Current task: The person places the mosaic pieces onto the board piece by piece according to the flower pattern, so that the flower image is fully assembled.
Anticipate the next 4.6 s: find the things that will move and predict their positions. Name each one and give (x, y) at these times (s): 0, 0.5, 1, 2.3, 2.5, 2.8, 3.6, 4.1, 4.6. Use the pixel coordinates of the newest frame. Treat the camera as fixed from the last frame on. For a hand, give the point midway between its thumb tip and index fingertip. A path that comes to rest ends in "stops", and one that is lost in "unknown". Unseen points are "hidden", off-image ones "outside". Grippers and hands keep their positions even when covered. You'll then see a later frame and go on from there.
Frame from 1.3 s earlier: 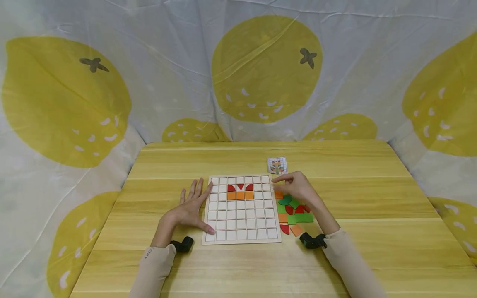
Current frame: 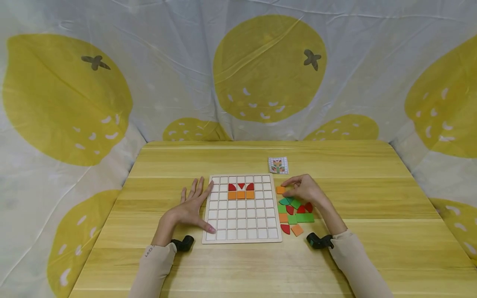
orange square tile: (281, 190) (283, 186) (263, 191) (242, 204) stops
right hand: (278, 192) (279, 188) (261, 192) (237, 205) (237, 205) (237, 204) (286, 194) stops

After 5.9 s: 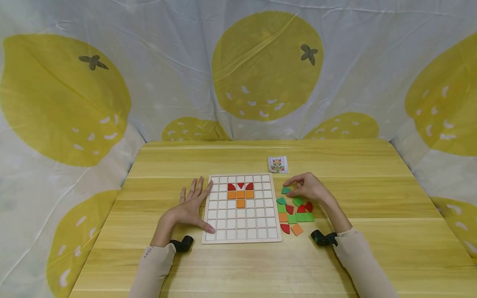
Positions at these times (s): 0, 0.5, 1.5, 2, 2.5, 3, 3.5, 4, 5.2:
teal quarter-circle tile: (285, 190) (284, 188) (253, 203) stops
teal quarter-circle tile: (281, 200) (281, 200) (281, 200) (281, 200) (281, 200) (281, 200) (281, 199) (281, 194) (236, 201)
right hand: (282, 193) (278, 191) (247, 204) (244, 204) (258, 192) (275, 192) (278, 198) (279, 196) (233, 204)

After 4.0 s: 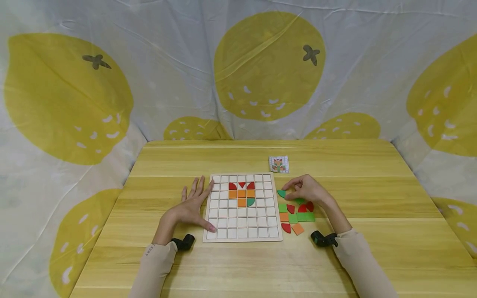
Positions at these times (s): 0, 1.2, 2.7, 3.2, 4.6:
teal quarter-circle tile: (282, 194) (238, 200) (234, 202) stops
right hand: (280, 196) (235, 203) (230, 204) (245, 195) (292, 194)

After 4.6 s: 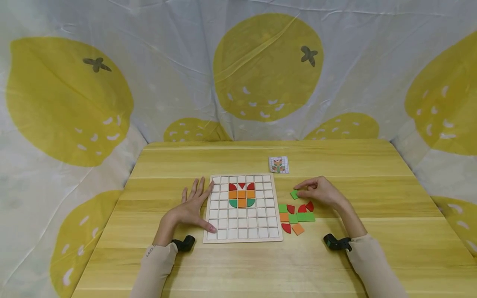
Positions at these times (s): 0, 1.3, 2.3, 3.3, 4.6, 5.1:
green square tile: (295, 194) (245, 210) (241, 214) (242, 212) (241, 206) (241, 206)
right hand: (292, 194) (244, 212) (239, 216) (239, 215) (287, 200) (279, 211)

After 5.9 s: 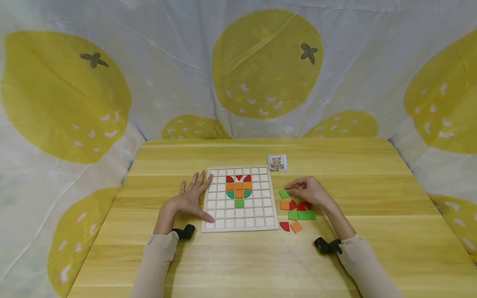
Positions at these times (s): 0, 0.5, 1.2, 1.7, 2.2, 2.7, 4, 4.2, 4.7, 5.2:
green square tile: (284, 194) (285, 194) (272, 191) (239, 212) stops
right hand: (283, 193) (283, 196) (269, 194) (237, 215) (235, 216) (238, 216) (236, 214) (237, 214) (267, 198) (288, 207)

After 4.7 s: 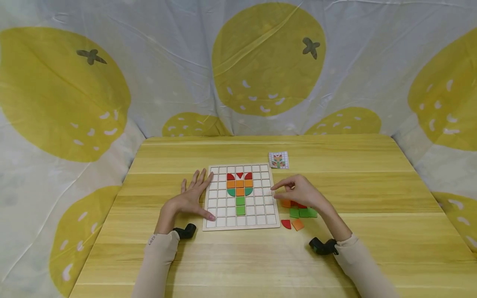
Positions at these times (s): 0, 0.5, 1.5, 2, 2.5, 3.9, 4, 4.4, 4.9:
green square tile: (294, 213) (294, 213) (289, 209) (286, 207) (283, 206) (241, 221) stops
right hand: (268, 196) (290, 205) (285, 207) (283, 209) (280, 209) (238, 224) stops

